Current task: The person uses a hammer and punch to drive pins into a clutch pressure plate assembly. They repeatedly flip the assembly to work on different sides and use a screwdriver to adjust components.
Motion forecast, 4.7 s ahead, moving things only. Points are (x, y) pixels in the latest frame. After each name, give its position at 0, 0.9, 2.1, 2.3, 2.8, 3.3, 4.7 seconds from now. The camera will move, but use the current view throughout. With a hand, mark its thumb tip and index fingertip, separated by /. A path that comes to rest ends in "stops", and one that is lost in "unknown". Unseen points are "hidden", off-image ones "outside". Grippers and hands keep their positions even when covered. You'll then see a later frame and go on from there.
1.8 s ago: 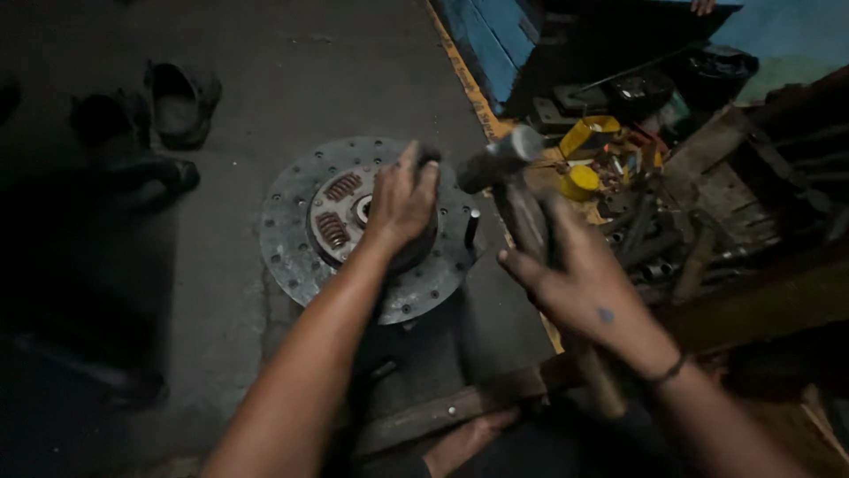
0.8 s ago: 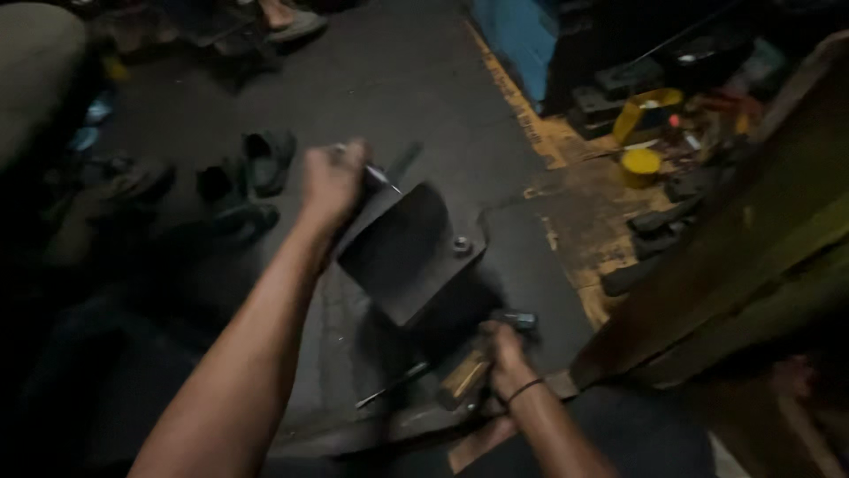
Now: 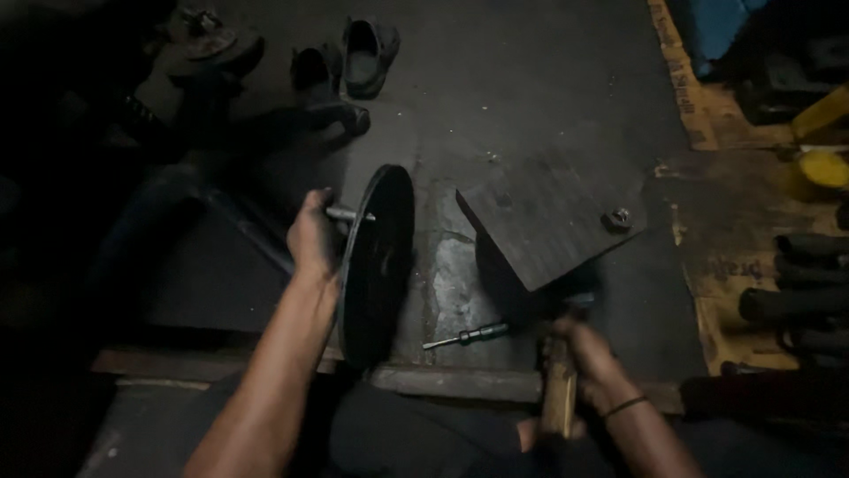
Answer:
round clutch disc with springs: (375, 263) (378, 270) (405, 271) (397, 273) (397, 272) (402, 274) (383, 266)
wooden-handled hammer: (561, 358) (439, 268) (461, 273) (457, 288) (461, 293) (433, 311) (544, 292)
small steel punch: (345, 214) (337, 225) (372, 228) (348, 227) (346, 229) (355, 225) (326, 232)
left hand: (322, 190)/(341, 201) (323, 206)/(342, 213) (374, 205)/(386, 226) (366, 208)/(378, 219) (373, 212)/(389, 221) (385, 206)/(394, 222) (346, 209)/(357, 220)
right hand: (558, 325)/(546, 332) (416, 279)/(430, 243) (427, 296)/(457, 245) (435, 310)/(457, 267) (441, 321)/(458, 274) (415, 298)/(431, 265) (541, 259)/(540, 259)

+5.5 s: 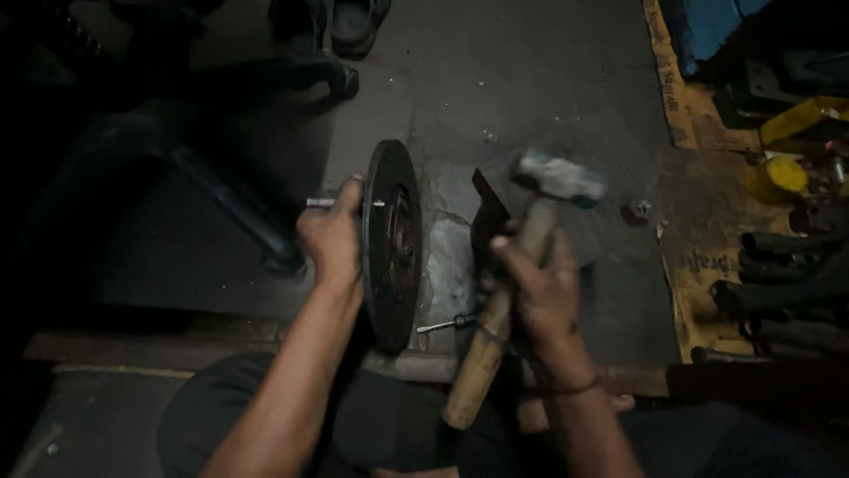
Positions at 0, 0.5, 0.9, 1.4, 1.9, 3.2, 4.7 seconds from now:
round clutch disc with springs: (391, 246) (419, 245) (424, 242) (399, 251) (397, 252) (443, 257) (405, 256)
wooden-handled hammer: (517, 266) (443, 281) (448, 292) (485, 283) (515, 268) (487, 312) (500, 351)
small steel punch: (336, 203) (350, 206) (362, 209) (379, 213) (372, 215) (430, 224) (339, 247)
left hand: (356, 181)/(361, 190) (413, 183)/(396, 170) (420, 282)/(414, 179) (430, 258)/(362, 225) (415, 263)/(350, 226) (454, 252)/(434, 201) (379, 255)/(366, 252)
right hand: (497, 243)/(511, 231) (408, 253)/(440, 224) (422, 246)/(432, 234) (482, 238)/(483, 229) (524, 241)/(500, 241) (445, 299)/(474, 268) (467, 329)/(477, 310)

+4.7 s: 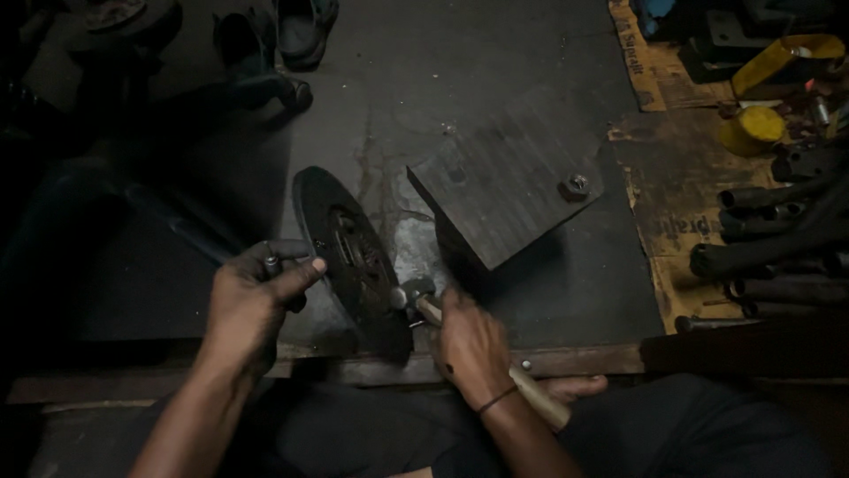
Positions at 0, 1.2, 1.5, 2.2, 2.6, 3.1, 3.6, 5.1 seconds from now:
round clutch disc with springs: (352, 263) (353, 250) (342, 242) (332, 243) stops
wooden-handled hammer: (471, 345) (484, 301) stops
small steel punch: (281, 263) (341, 240) (353, 236) (318, 221) (317, 218) (314, 219) hidden (318, 224)
left hand: (322, 265)/(313, 264) (323, 237)/(316, 213) (309, 236)/(294, 213) (306, 231)/(285, 227) (311, 231)/(289, 225) (304, 231)/(290, 222) (297, 229)/(290, 227) (303, 238)/(286, 234)
right hand: (441, 326)/(450, 306) (394, 194)/(388, 191) (357, 246)/(360, 219) (323, 228)/(327, 210) (323, 224)/(331, 203) (326, 230)/(335, 211) (315, 217)/(343, 227) (324, 231)/(334, 212)

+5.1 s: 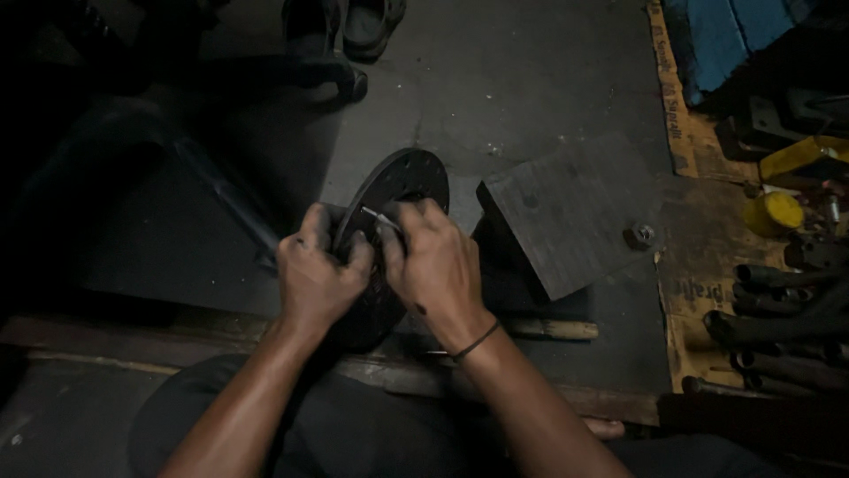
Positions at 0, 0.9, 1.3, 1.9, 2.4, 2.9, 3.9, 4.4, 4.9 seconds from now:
round clutch disc with springs: (385, 246) (398, 244) (401, 269) (383, 254) (356, 292) (341, 306) (324, 318) (329, 290) (376, 252)
small steel punch: (383, 220) (403, 273) (411, 289) (449, 287) (472, 285) stops
green-handled screwdriver: (442, 353) (442, 353) (442, 353) (442, 353) (472, 351) (491, 362) (383, 301) (384, 295) (487, 308)
left hand: (359, 230)/(343, 223) (364, 261)/(369, 239) (369, 262)/(372, 235) (363, 226)/(337, 207) (324, 219)/(316, 238) (245, 224)/(243, 210) (193, 214)/(221, 219) (206, 182)/(238, 203) (305, 156)/(304, 190)
right hand: (384, 228)/(397, 211) (394, 271)/(403, 263) (403, 308)/(418, 302) (502, 336)/(505, 332) (500, 347)/(509, 342) (513, 391)/(529, 348) (405, 340)/(389, 332) (415, 316)/(408, 302) (504, 351)/(495, 308)

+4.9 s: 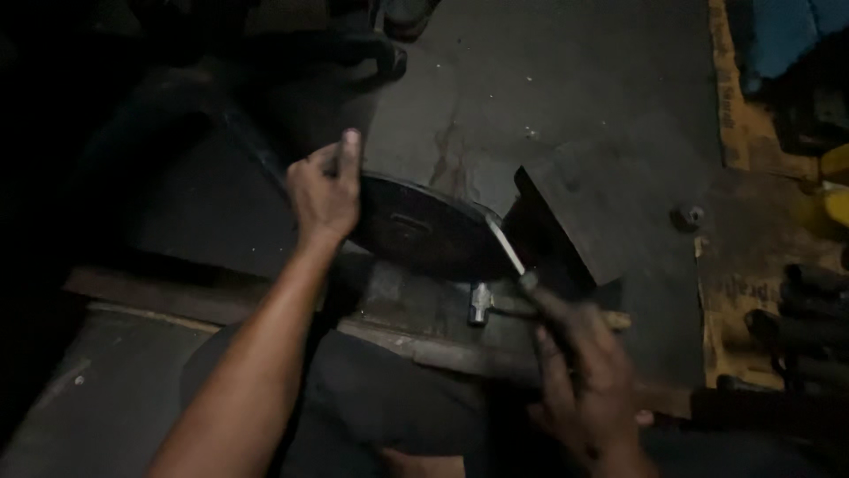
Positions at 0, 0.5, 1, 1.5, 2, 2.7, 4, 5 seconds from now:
round clutch disc with springs: (414, 228) (411, 197) (403, 197) (405, 199) (411, 200) (419, 204) (528, 230) (566, 202)
green-handled screwdriver: (531, 283) (483, 308) (447, 307) stops
left hand: (352, 130)/(346, 164) (376, 155)/(336, 143) (366, 153)/(333, 149) (372, 157)/(337, 153) (377, 162)/(342, 166) (371, 151)/(347, 169) (602, 107)/(547, 106) (616, 276)/(589, 191)
right hand: (540, 330)/(533, 287) (492, 323)/(494, 306) (502, 239)/(483, 213) (524, 228)/(514, 196) (555, 221)/(546, 179) (628, 236)/(648, 208) (670, 285)/(616, 281) (685, 248)/(646, 224)

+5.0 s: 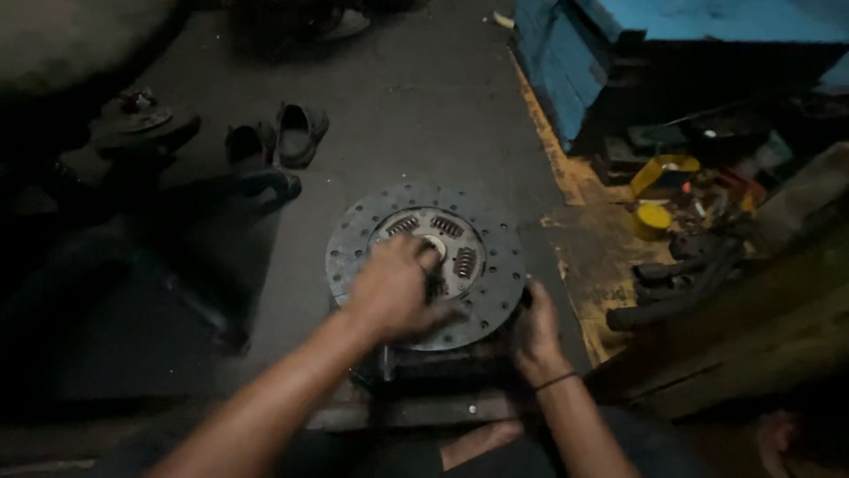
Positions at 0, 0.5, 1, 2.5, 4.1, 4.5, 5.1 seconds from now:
round clutch disc with springs: (424, 263) (424, 241) (432, 241) (418, 274) hidden (491, 250) (455, 298)
left hand: (460, 309)/(428, 250) (476, 279)/(460, 269) (487, 301)/(460, 266) (426, 362)/(451, 288) unknown
right hand: (530, 276)/(501, 266) (524, 252)/(511, 266) (525, 263)/(529, 263) (516, 279)/(504, 284) (362, 386)/(370, 368) (414, 357)/(417, 332) (476, 377)/(486, 356)

